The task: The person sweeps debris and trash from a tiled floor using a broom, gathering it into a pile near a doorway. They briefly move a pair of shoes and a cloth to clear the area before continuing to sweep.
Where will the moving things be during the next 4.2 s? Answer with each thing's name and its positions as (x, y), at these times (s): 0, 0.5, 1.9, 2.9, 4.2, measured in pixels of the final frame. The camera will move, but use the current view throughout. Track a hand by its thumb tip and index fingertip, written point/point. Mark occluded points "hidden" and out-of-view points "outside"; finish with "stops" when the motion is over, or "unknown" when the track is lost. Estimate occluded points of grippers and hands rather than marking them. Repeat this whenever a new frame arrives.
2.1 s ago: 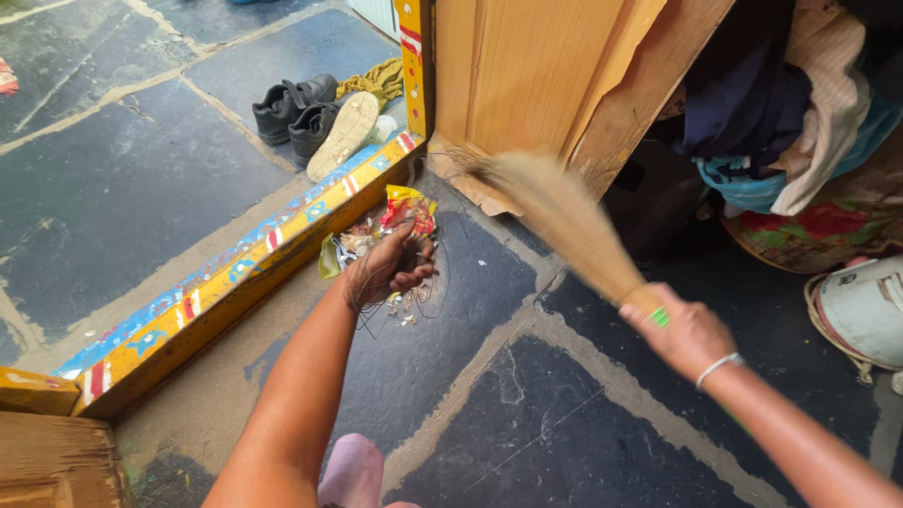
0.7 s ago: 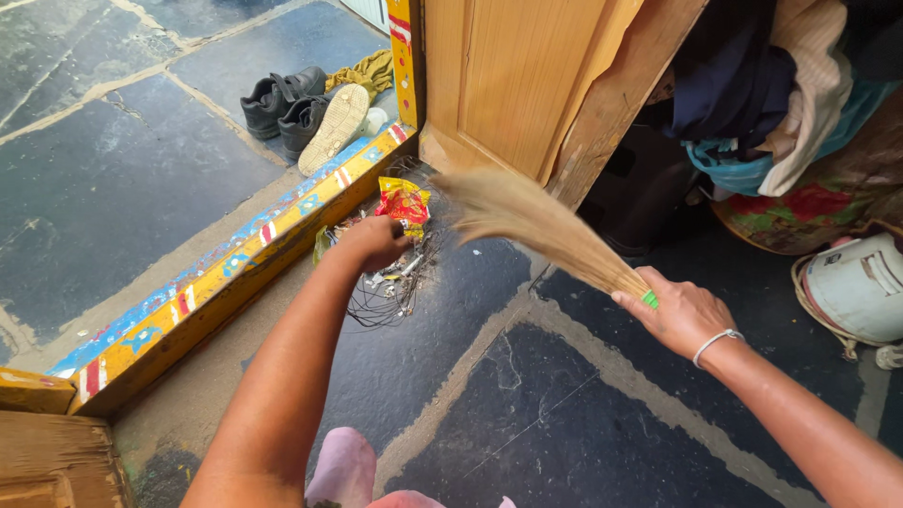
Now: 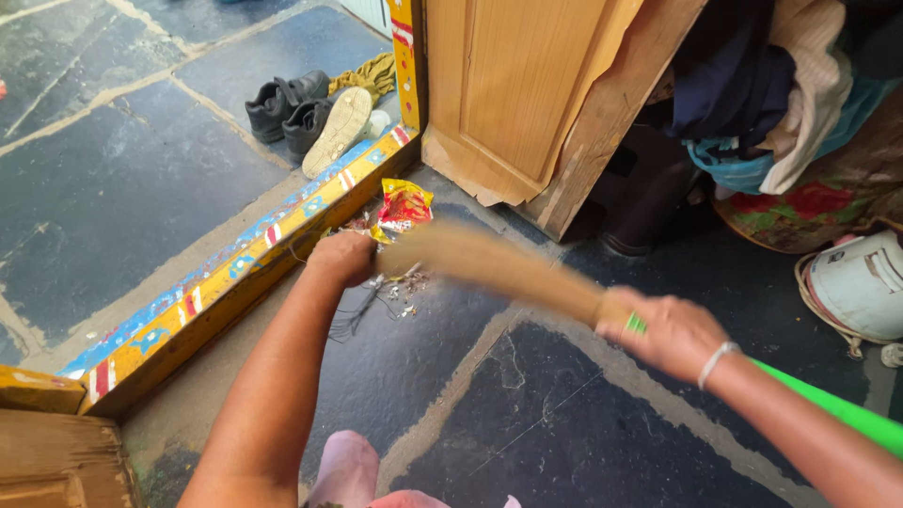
grass broom with green handle: (600, 308) (617, 352) (626, 287) (596, 358) (635, 314)
tangle of thin black wire: (364, 294) (365, 259) (377, 277) (353, 291) (367, 244)
left hand: (370, 259)/(364, 259) (368, 258)/(347, 256) (396, 242)/(379, 245) (379, 234)/(362, 236) (381, 203)/(400, 247)
right hand: (606, 329)/(609, 305) (619, 380)/(616, 327) (615, 305)/(629, 293) (590, 377)/(592, 333) (621, 325)/(627, 315)

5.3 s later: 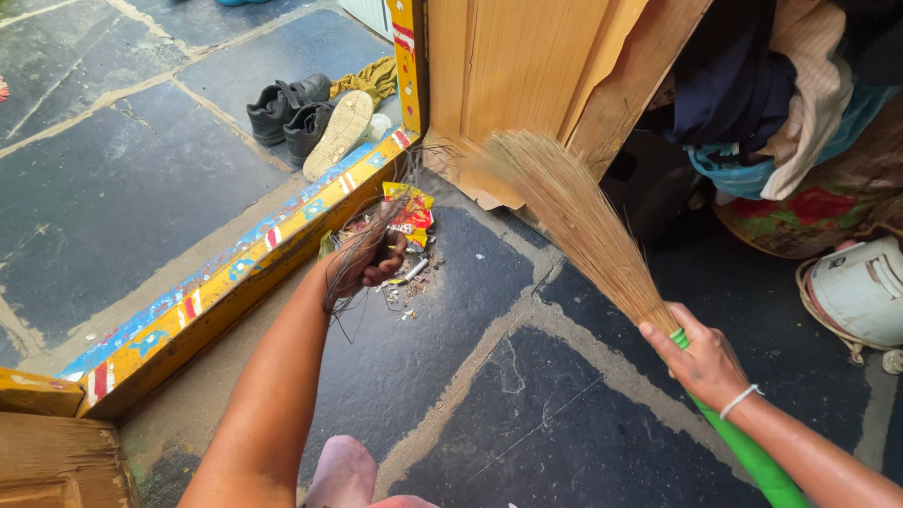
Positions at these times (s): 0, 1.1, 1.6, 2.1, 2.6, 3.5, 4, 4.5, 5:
grass broom with green handle: (657, 316) (722, 312) (716, 326) (700, 305) (723, 314) (654, 336) (644, 364) (611, 442) (611, 442)
tangle of thin black wire: (364, 251) (414, 284) (426, 295) (398, 292) (368, 304) (368, 289) (367, 278) (441, 329) (766, 297)
left hand: (386, 212)/(397, 254) (442, 259)/(422, 294) (450, 276)/(408, 297) (441, 268)/(402, 289) (403, 262)/(381, 259) (396, 229)/(379, 234) (399, 206)/(376, 217) (498, 281)/(468, 285) (736, 331)/(691, 298)
right hand: (639, 325)/(648, 313) (708, 326)/(723, 299) (700, 341)/(717, 324) (683, 317)/(709, 309) (702, 323)/(727, 314) (642, 353)/(656, 334) (633, 384)/(653, 363) (626, 413)/(635, 386) (812, 372)/(810, 357)

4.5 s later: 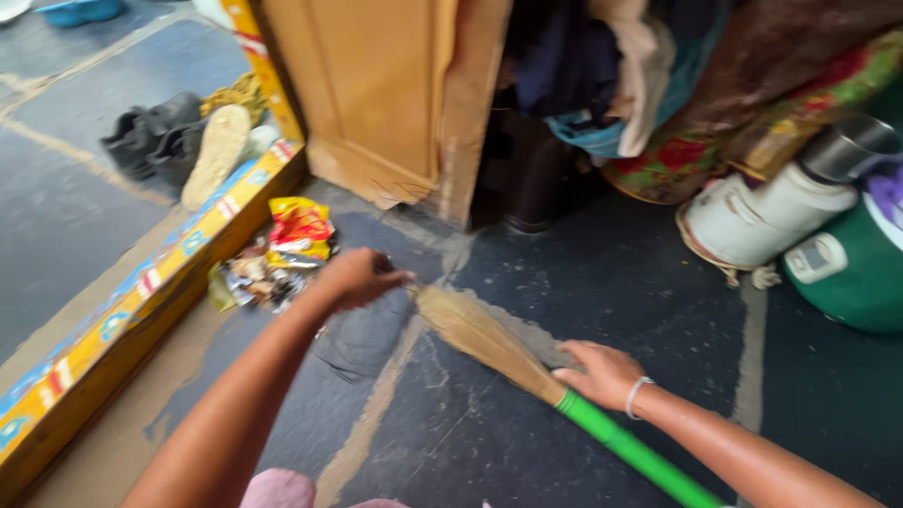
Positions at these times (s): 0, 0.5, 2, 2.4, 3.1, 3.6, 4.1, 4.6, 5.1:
grass broom with green handle: (560, 397) (560, 397) (560, 397) (560, 397) (558, 411) (499, 381) (504, 322) (459, 316) (441, 288)
tangle of thin black wire: (364, 336) (663, 239) hidden hidden hidden hidden hidden hidden hidden
red and yellow snack packet: (299, 230) (299, 230) (299, 230) (299, 230) (299, 230) (299, 230) (299, 230) (299, 230) (278, 251)
pile of dust and paper scraps: (261, 277) (261, 277) (261, 277) (261, 277) (261, 277) (261, 277) (261, 277) (261, 277) (294, 254)
left hand: (410, 276)/(386, 286) (636, 277)/(598, 253) (556, 352)/(534, 277) (553, 333)/(549, 293) (862, 472)/(817, 383) (397, 394)/(363, 360) (380, 420)/(323, 386) (387, 421)/(328, 384) (387, 417)/(330, 383)
right hand: (556, 375)/(562, 347) (710, 299)/(708, 285) (611, 241)/(603, 240) (624, 419)/(623, 409) (593, 450)/(596, 426) (510, 411)/(519, 387) (498, 354)/(505, 347) (458, 334)/(466, 331) (437, 304)/(442, 296)

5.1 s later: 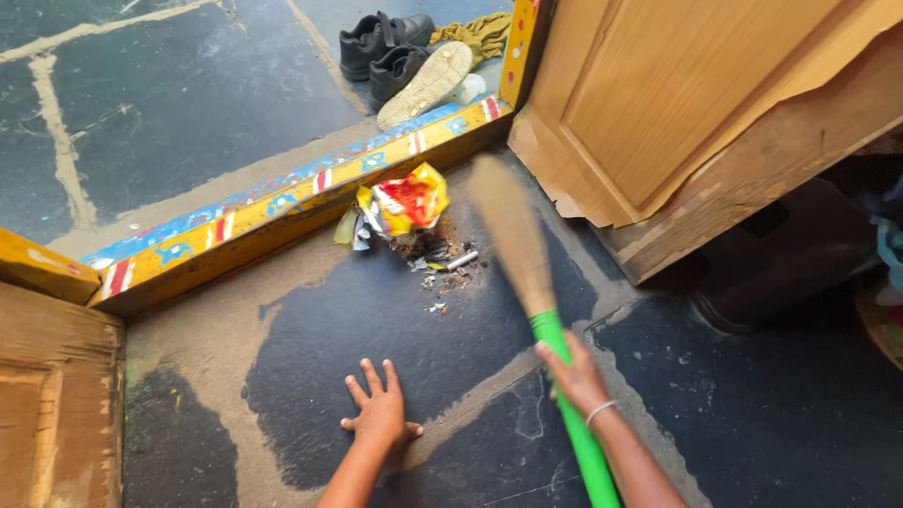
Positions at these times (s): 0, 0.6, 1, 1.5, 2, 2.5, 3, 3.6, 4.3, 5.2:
grass broom with green handle: (543, 316) (546, 334) (532, 327) (530, 303) (519, 325) (548, 397) (409, 266) outside (440, 465) (423, 355)
red and yellow snack packet: (405, 200) (304, 255) (320, 276) stops
pile of dust and paper scraps: (435, 251) (388, 252) (395, 262) stops
small white tube: (461, 260) (352, 312) (348, 335) stops
left hand: (424, 433)/(387, 360) (413, 433)/(378, 360) (413, 437)/(379, 359) (416, 439)/(380, 361) (418, 435)/(381, 358) (408, 415)/(382, 364) (420, 341)/(389, 314) outside outside/(387, 482) (417, 399)/(385, 391)
right hand: (540, 346)/(549, 337) (538, 368)/(548, 350) (526, 361)/(541, 347) (530, 333)/(536, 322) (522, 354)/(529, 342) (533, 436)/(541, 427) (536, 410)/(520, 364) (644, 408)/(627, 388) (845, 457)/(831, 438) outside

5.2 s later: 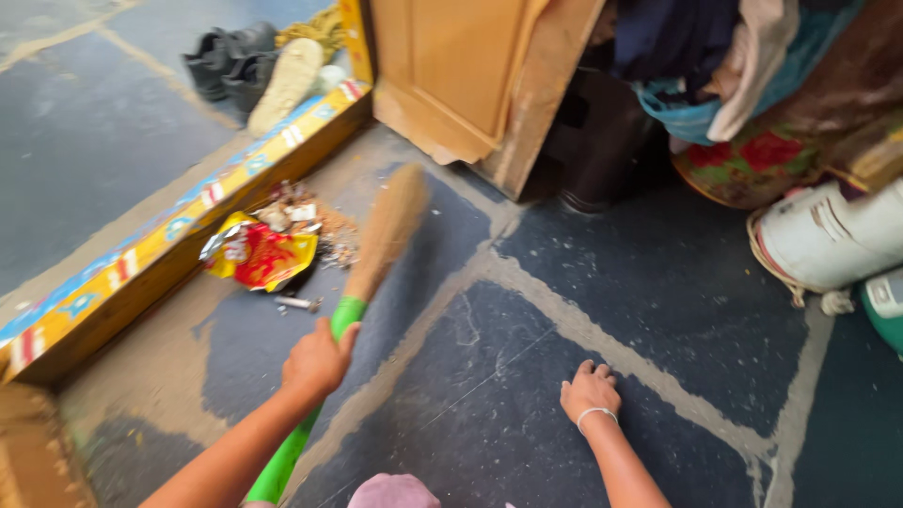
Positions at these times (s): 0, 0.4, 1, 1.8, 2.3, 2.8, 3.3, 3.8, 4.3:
grass broom with green handle: (354, 299) (370, 303) (428, 319) (375, 245) (402, 79) (495, 399) (367, 439) (418, 425) (445, 366)
left hand: (356, 324)/(329, 333) (370, 323)/(340, 324) (421, 341)/(399, 334) (367, 270)/(375, 288) (251, 377)/(227, 353) (164, 429)/(124, 386) (111, 394)/(81, 347) (149, 360)/(137, 328) (196, 330)/(183, 311)
right hand: (567, 386)/(592, 364) (498, 385)/(522, 355) (487, 394)/(504, 368) (373, 297)/(368, 299) (451, 134)/(445, 87) (525, 379)/(502, 353) (407, 427)/(407, 393) (448, 425)/(444, 381) (471, 371)/(475, 335)

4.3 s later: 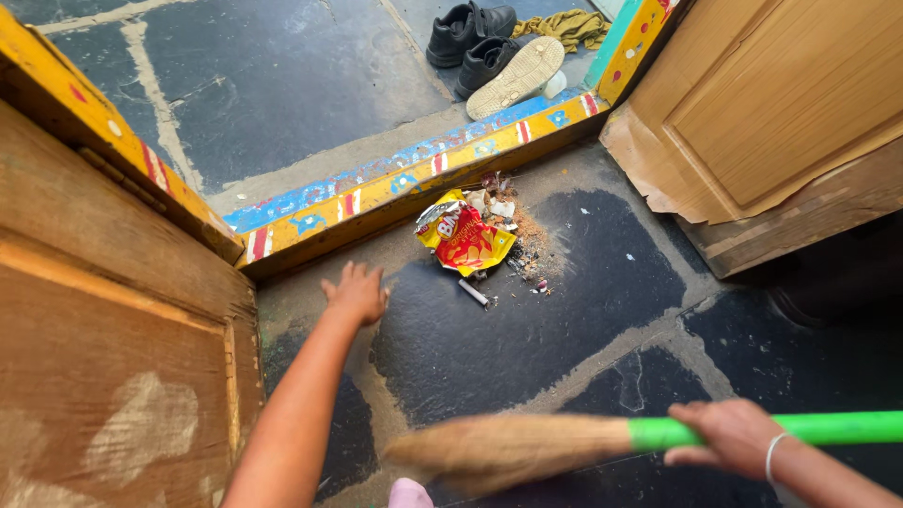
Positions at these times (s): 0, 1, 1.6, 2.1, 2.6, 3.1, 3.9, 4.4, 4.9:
grass broom with green handle: (629, 435) (616, 170) (613, 227) (585, 212) (584, 204) (469, 407) (467, 370) (539, 305) (512, 384)
red and yellow snack packet: (464, 234) (444, 197) (448, 193) (474, 165) (420, 119) (397, 110) stops
pile of dust and paper scraps: (518, 229) (515, 216) (517, 194) (526, 233) (506, 240) (513, 219) stops
small olive-green wrapper: hidden hidden hidden (472, 136) (450, 135) (428, 134) stops
left hand: (390, 290)/(379, 266) (383, 361)/(372, 285) (365, 373)/(365, 336) (250, 436)/(241, 412) (210, 454)/(206, 442) (222, 442)/(223, 434) (279, 375)/(278, 364) (283, 345)/(286, 334) (291, 330)/(289, 317)
right hand: (668, 459)/(671, 416) (648, 195)/(685, 170) (649, 256)/(673, 220) (612, 238)/(644, 216) (629, 266)/(651, 234) (500, 421)/(503, 375) (497, 387)/(513, 356) (567, 339)/(586, 322) (542, 410)/(560, 382)

